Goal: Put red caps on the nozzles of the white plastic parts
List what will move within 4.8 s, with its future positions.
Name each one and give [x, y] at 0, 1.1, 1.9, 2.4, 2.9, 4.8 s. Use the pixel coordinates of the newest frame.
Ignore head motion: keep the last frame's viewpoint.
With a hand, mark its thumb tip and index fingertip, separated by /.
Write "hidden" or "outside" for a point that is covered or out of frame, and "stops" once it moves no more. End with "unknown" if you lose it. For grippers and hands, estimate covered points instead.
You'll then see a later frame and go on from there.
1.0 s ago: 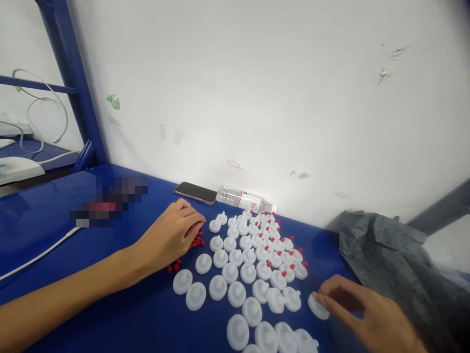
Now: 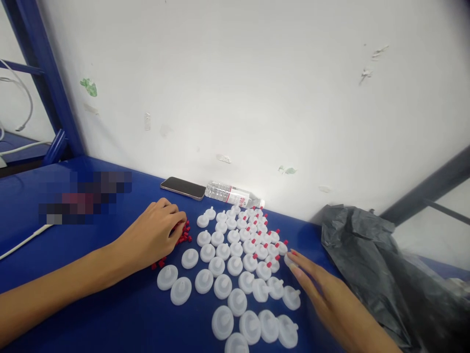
white plastic nozzle part: hidden [249, 285] [224, 309] [309, 260] [293, 270] [254, 267]
left hand: [183, 227]/[184, 228] [200, 264]/[226, 250] [201, 311]/[220, 313] [190, 218]/[192, 225] [187, 221]/[186, 223] unknown

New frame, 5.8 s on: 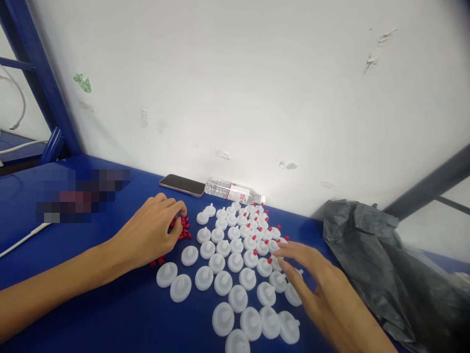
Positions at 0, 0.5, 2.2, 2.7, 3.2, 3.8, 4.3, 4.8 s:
white plastic nozzle part: hidden [272, 262] [211, 278] [217, 288] [294, 259] hidden hidden hidden
left hand: [178, 222]/[184, 222] [186, 218]/[190, 225] [211, 246]/[192, 269] [199, 287]/[204, 287] [167, 190]/[153, 213] [178, 218]/[183, 216] [168, 222]/[173, 223] [167, 216]/[175, 222]
right hand: [286, 268]/[274, 257] [276, 269]/[266, 255] [225, 286]/[211, 264] [210, 294]/[208, 283] [299, 269]/[306, 272] [286, 276]/[267, 259] [284, 277]/[265, 262] [258, 277]/[248, 254]

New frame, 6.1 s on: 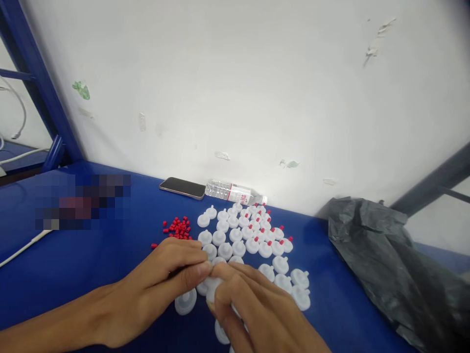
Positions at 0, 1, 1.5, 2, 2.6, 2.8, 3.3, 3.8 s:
white plastic nozzle part: [213, 287] [213, 302] [282, 247] hidden hidden hidden hidden hidden
left hand: [200, 265]/[209, 283] [188, 284]/[214, 280] [165, 191]/[146, 211] [187, 223]/[186, 226] [181, 225]/[186, 224] [178, 230]/[182, 228] [174, 233]/[178, 232] [173, 231]/[177, 235]

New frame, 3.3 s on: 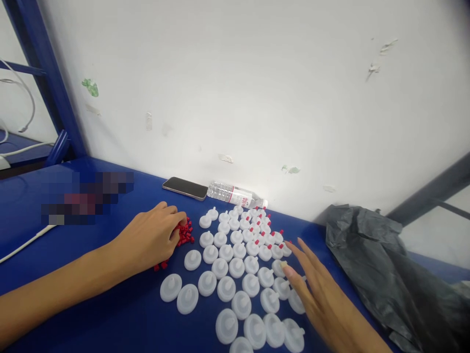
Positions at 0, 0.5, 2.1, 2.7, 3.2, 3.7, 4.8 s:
white plastic nozzle part: hidden hidden [295, 255] [227, 306] [319, 209] [295, 229] [285, 248]
left hand: [177, 232]/[180, 231] [176, 230]/[180, 234] [200, 246]/[214, 236] [201, 294]/[224, 295] [171, 191]/[161, 211] [166, 208]/[168, 210] [174, 230]/[160, 235]
right hand: [292, 274]/[287, 245] [291, 273]/[288, 242] [295, 264]/[285, 252] unknown

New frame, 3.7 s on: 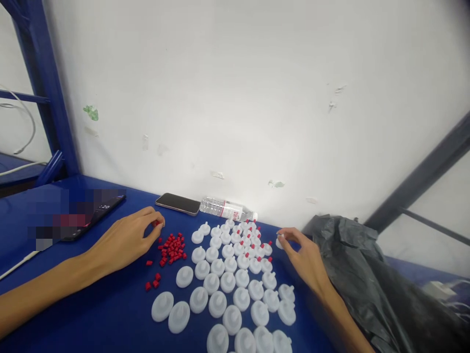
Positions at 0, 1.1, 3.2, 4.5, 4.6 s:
white plastic nozzle part: [282, 241] [272, 260] hidden hidden hidden
left hand: [160, 226]/[161, 228] [167, 247]/[152, 254] [179, 269]/[187, 259] [156, 244]/[158, 247] [157, 241]/[159, 246]
right hand: [281, 237]/[279, 235] [276, 253]/[279, 257] [228, 271]/[214, 283] [262, 259]/[261, 258] [260, 262]/[259, 261]

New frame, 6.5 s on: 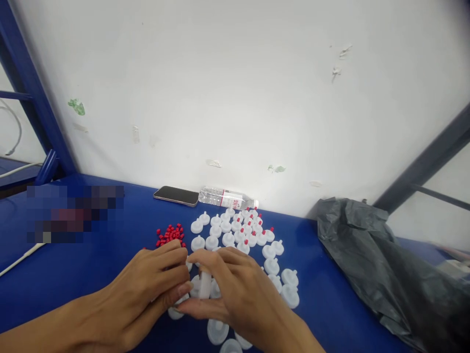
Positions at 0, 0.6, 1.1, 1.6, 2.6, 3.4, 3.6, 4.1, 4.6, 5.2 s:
white plastic nozzle part: [205, 284] [281, 222] hidden hidden hidden hidden hidden hidden hidden hidden
white plastic nozzle part: hidden hidden hidden [243, 250] [194, 279] [257, 233] hidden hidden hidden hidden
right hand: [174, 316]/[188, 265] [276, 219]/[277, 220] [259, 245]/[258, 250] [247, 252]/[240, 251] [194, 288]/[178, 258] [255, 233]/[250, 229] [250, 238]/[249, 236] [246, 245]/[242, 245] [246, 245]/[242, 243] [274, 232]/[272, 232]

